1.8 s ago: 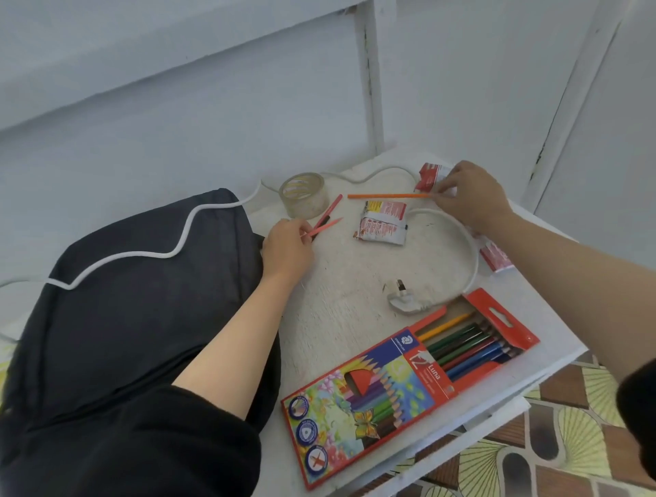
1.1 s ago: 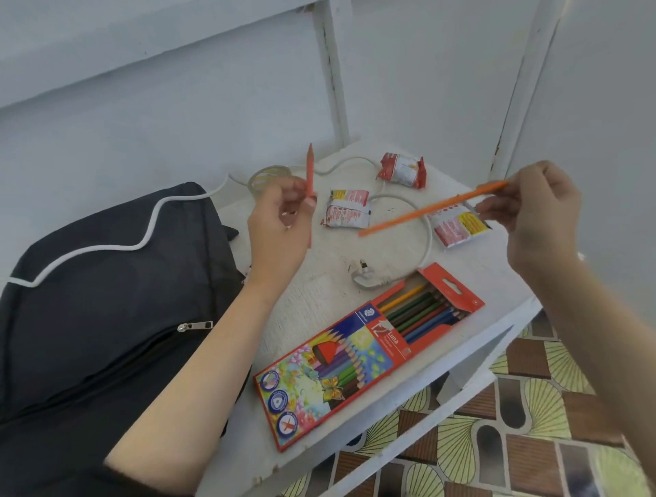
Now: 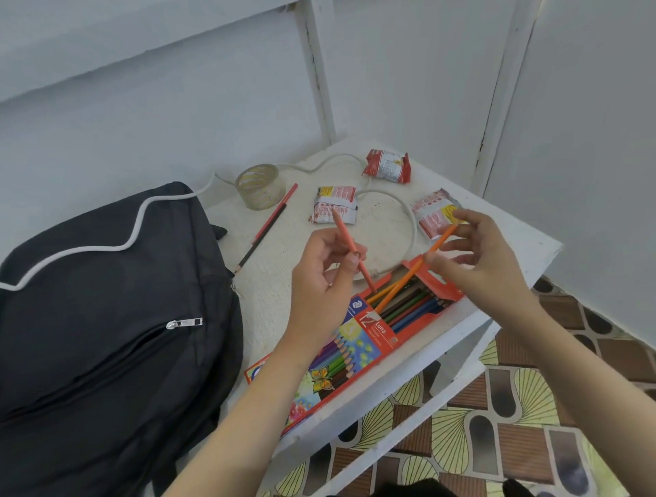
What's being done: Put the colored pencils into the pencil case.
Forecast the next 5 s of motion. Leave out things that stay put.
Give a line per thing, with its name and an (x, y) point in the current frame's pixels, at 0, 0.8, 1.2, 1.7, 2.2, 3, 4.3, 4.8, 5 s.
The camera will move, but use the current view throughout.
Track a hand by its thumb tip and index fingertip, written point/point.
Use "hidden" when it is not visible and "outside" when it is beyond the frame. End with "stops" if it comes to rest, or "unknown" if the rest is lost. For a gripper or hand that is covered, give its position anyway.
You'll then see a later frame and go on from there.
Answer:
orange colored pencil: (416, 266) (388, 292) stops
salmon pink colored pencil: (353, 249) (374, 239) (404, 247) (416, 274) (392, 294) hidden (390, 296) stops
red colored pencil: (276, 212) (276, 212) (276, 212) (276, 212) (276, 212) (276, 212) (273, 233) (291, 232) (292, 233)
black colored pencil: (259, 240) (259, 240) (259, 240) (259, 240) (259, 240) (259, 240) (256, 244) (272, 242) (279, 255)
left hand: (357, 252)/(356, 239) (376, 243)/(377, 228) (406, 244)/(413, 230) (411, 282)/(423, 262) (386, 306)/(391, 288) (319, 258)/(328, 251) (232, 247)/(232, 256) (250, 248)/(255, 248) (261, 264)/(266, 258)
right hand: (421, 254)/(449, 211) (438, 291)/(418, 273) (440, 292)/(421, 271) (458, 281)/(451, 242) (441, 290)/(422, 267) (384, 271)/(377, 266) (282, 216)/(280, 224) (298, 222)/(291, 227) (300, 223)/(293, 228)

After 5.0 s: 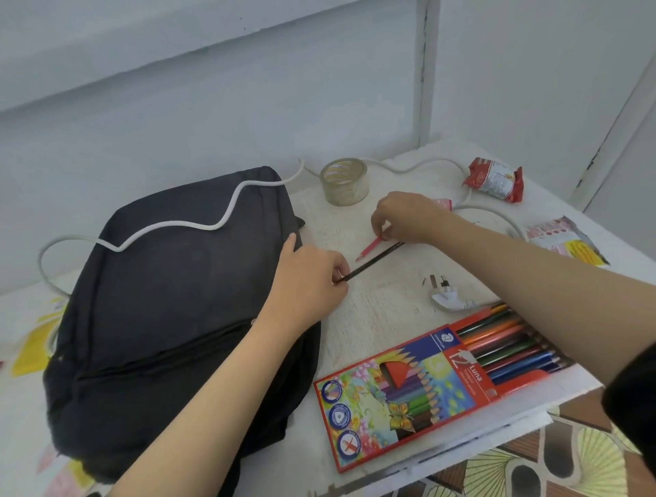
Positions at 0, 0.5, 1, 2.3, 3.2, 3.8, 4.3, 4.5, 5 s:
red colored pencil: (377, 240) (409, 177) (525, 247) (632, 352) (561, 385) stops
black colored pencil: (367, 264) (365, 265) (382, 260) (504, 275) (503, 278) (538, 288) (532, 288) (541, 287) (535, 331)
left hand: (346, 270)/(351, 264) (351, 241)/(359, 230) (385, 252)/(400, 237) (503, 280)/(522, 268) (504, 280)/(518, 268) (538, 288)/(556, 278) (538, 283)/(556, 255) (545, 288)/(556, 251) (513, 336)/(520, 320)
right hand: (386, 230)/(376, 233) (413, 172)/(411, 159) (531, 226)/(576, 159) (607, 317)/outside (587, 347)/(579, 319) (574, 373)/(542, 330) (581, 363)/(546, 327) (585, 363)/(552, 327) (615, 360)/(597, 313)

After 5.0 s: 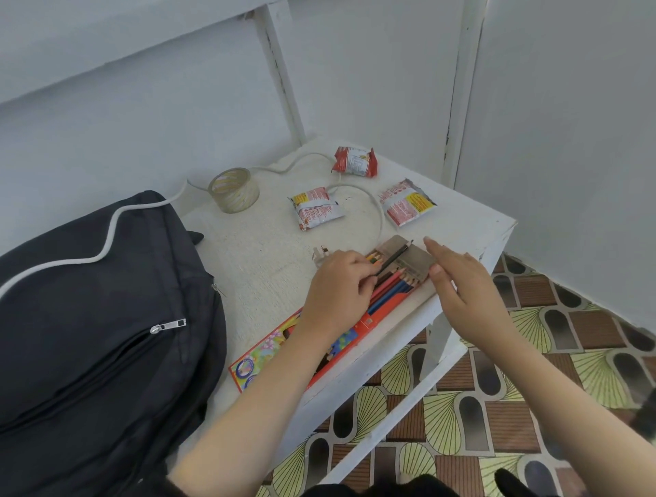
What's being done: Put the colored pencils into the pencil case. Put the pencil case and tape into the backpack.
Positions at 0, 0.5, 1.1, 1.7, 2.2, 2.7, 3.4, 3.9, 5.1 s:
black colored pencil: (385, 263) (376, 279) (368, 310) (368, 310) (368, 310) hidden hidden hidden hidden
red colored pencil box: (346, 330) (356, 314) (339, 323) (326, 321) (324, 324) (311, 331) (309, 332) (304, 335) (311, 336)
left hand: (375, 273)/(379, 260) (366, 300)/(366, 280) (374, 335)/(359, 285) (347, 355)/(347, 309) (345, 350)/(346, 309) (347, 352)/(347, 308) (316, 367)/(315, 314) (323, 367)/(323, 324) (289, 358)/(324, 332)
right hand: (433, 265)/(423, 238) (412, 275)/(399, 240) (403, 288)/(388, 267) (411, 328)/(393, 294) (403, 337)/(381, 296) (366, 346)/(346, 301) (372, 344)/(346, 288) (352, 361)/(335, 296) (342, 384)/(326, 310)

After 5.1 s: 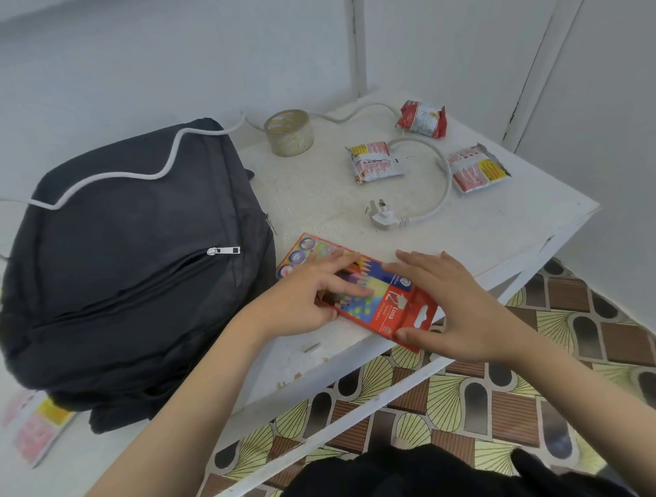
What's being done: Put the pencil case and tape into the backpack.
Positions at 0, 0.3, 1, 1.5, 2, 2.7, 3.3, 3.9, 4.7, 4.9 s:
red colored pencil box: (358, 288) (343, 283) (327, 277) (323, 280) (320, 279) (323, 276) (316, 282) (154, 288) (143, 231) (138, 242)
black backpack: (138, 266) (138, 266) (161, 254) (180, 252) (178, 251) (184, 251) (182, 253) (184, 253) (184, 263) (187, 261)
left hand: (336, 304)/(379, 283) (281, 297)/(316, 284) (146, 350)/(165, 320) (121, 242)/(133, 227) (133, 298)/(135, 254) (108, 236)/(123, 210) (92, 226)/(99, 175) (45, 169)/(55, 123) (41, 182)/(50, 134) (44, 181)/(49, 133)
right hand: (394, 334)/(383, 263) (347, 347)/(361, 271) (315, 320)/(352, 280) (314, 314)/(348, 278) (310, 314)/(345, 277) (315, 314)/(348, 281) (303, 315)/(341, 288) (151, 352)/(199, 291) (116, 261)/(155, 213) (131, 304)/(143, 257)

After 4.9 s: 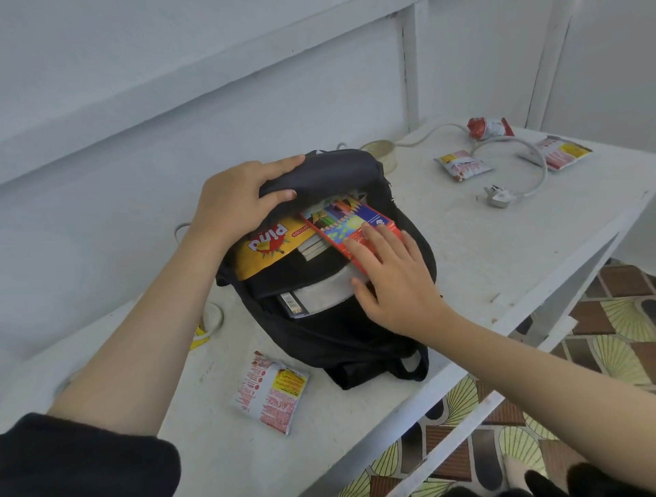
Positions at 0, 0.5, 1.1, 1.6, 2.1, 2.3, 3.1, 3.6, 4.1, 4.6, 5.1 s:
red colored pencil box: (348, 225) (346, 208) (341, 207) (344, 217) hidden hidden hidden hidden (348, 216) (348, 216) hidden
black backpack: (326, 266) (326, 268) (333, 273) (327, 281) (311, 302) (304, 307) (288, 317) (311, 304) (324, 279) (336, 267) (326, 257)
roll of clear tape: (380, 155) (380, 155) (380, 155) (380, 155) (380, 155) (380, 155) (382, 159) (389, 136) (367, 214) (357, 248) (358, 252)
left hand: (290, 185)/(297, 149) (290, 184)/(297, 147) (283, 183)/(291, 147) (295, 195)/(297, 169) (352, 187)/(353, 169) (349, 195)/(349, 178) (351, 199)/(344, 187) (336, 258)/(331, 187) (297, 220)/(304, 196) (286, 206)/(293, 183) (301, 222)/(286, 220)
right hand: (349, 276)/(346, 240) (331, 238)/(323, 210) (324, 252)/(325, 215) (358, 223)/(349, 218) (421, 171)/(414, 165) (411, 175)/(403, 153) (388, 166)/(388, 156) (397, 148)/(411, 144) (381, 250)/(391, 232) (367, 275)/(372, 257) (392, 249)/(396, 218)

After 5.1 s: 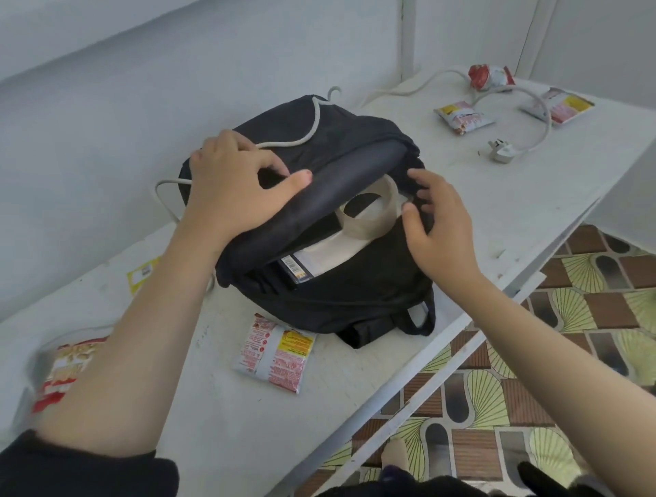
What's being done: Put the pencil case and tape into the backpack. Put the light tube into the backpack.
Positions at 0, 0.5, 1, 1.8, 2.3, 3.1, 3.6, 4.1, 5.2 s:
black backpack: (313, 217) (305, 186) stops
left hand: (309, 171)/(288, 170) (355, 298)/(360, 268) (300, 350)/(304, 312) outside outside outside outside outside outside
right hand: (406, 203)/(410, 169) (403, 240)/(394, 205) (383, 275)/(371, 253) (71, 384)/(44, 366) outside outside outside outside outside

